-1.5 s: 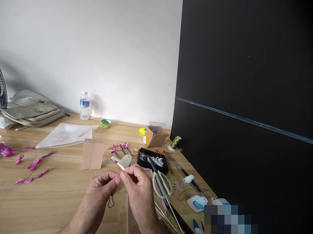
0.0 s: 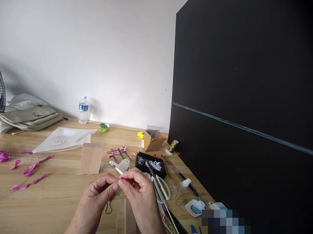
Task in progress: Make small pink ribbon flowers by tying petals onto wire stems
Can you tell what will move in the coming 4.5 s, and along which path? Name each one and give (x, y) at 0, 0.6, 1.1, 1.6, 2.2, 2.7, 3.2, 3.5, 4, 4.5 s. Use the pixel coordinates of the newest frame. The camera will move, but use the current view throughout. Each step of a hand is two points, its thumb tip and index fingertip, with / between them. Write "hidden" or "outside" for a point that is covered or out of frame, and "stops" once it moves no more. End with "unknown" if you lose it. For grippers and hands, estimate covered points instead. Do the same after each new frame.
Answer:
right hand: (120, 179)/(118, 182) (130, 169)/(126, 177) (125, 176)/(123, 185) (125, 174)/(122, 182) (124, 180)/(124, 184) (122, 177)/(120, 183) (122, 177)/(122, 183) (122, 178)/(121, 183) (122, 176)/(123, 186) (126, 175)/(124, 183)

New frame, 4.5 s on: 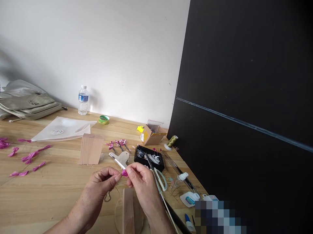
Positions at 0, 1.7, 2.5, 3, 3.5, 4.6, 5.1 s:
pink ribbon petal on thin wire: (125, 173) hidden hidden (123, 203) (123, 202) (123, 208) (124, 208)
left hand: (122, 173)/(119, 182) (93, 208)/(94, 199) (125, 207)/(121, 214) (121, 202)/(117, 209) (120, 203)/(114, 215) (123, 208)/(116, 221) (125, 208)/(117, 221)
right hand: (127, 167)/(124, 174) (132, 198)/(131, 206) (127, 203)/(125, 214) outside unknown

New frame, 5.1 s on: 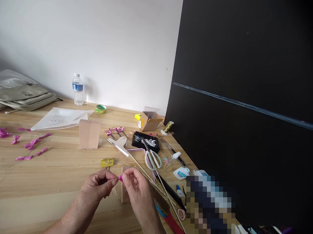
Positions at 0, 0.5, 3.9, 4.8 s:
pink ribbon petal on thin wire: (121, 177) hidden (129, 191) hidden
left hand: (121, 177)/(115, 187) (120, 190)/(113, 196) (128, 194)/(120, 203) unknown
right hand: (124, 172)/(122, 180) (125, 186)/(125, 194) (197, 169)/(193, 173) (206, 167)/(203, 172)

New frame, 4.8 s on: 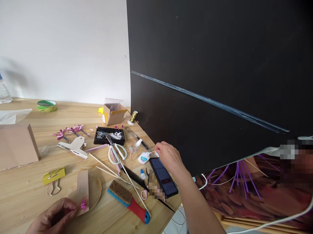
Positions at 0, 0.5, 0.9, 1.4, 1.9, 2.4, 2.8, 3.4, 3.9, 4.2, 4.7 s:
cotton swab with wooden stick: (152, 153) (152, 154) (155, 156) (100, 207) (89, 212) (88, 211) (89, 209) (87, 211) (88, 208) (85, 214) (88, 212)
right hand: (159, 149)/(157, 154) (161, 155)/(159, 160) (164, 161)/(160, 165) (110, 216)/(104, 226) (101, 219)/(94, 231) (100, 217)/(93, 230) (101, 213)/(94, 228) (100, 217)/(92, 232) (102, 214)/(93, 229) (99, 220)/outside (101, 218)/outside

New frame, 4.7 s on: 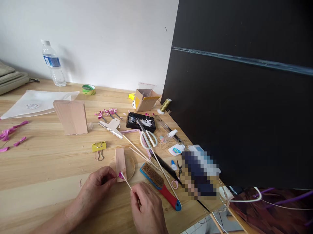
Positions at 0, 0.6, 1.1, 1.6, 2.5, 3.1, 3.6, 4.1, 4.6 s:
cotton swab with wooden stick: (127, 181) (126, 182) (126, 179) (124, 181) (125, 181) (126, 181) (127, 179) (133, 175) (133, 174)
left hand: (116, 178)/(115, 183) (115, 178)/(115, 183) (116, 178)/(116, 183) (115, 179)/(116, 182) (114, 179)/(115, 183) (114, 179)/(115, 183) (114, 179)/(114, 183) (110, 178)/(114, 179) (110, 176)/(110, 188)
right hand: (138, 190)/(132, 200) (138, 190)/(132, 201) (139, 187)/(132, 197) (136, 190)/(130, 200) (136, 190)/(130, 201) (137, 188)/(131, 201) (138, 187)/(131, 198) (142, 183)/(137, 194) (142, 184)/(137, 194)

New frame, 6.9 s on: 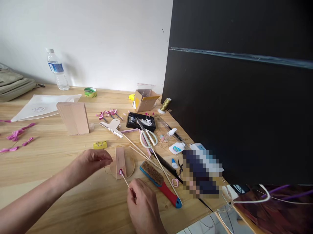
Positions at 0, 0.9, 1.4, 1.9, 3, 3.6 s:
left hand: (110, 159)/(110, 168) (113, 174)/(113, 181) (111, 174)/(114, 183) stops

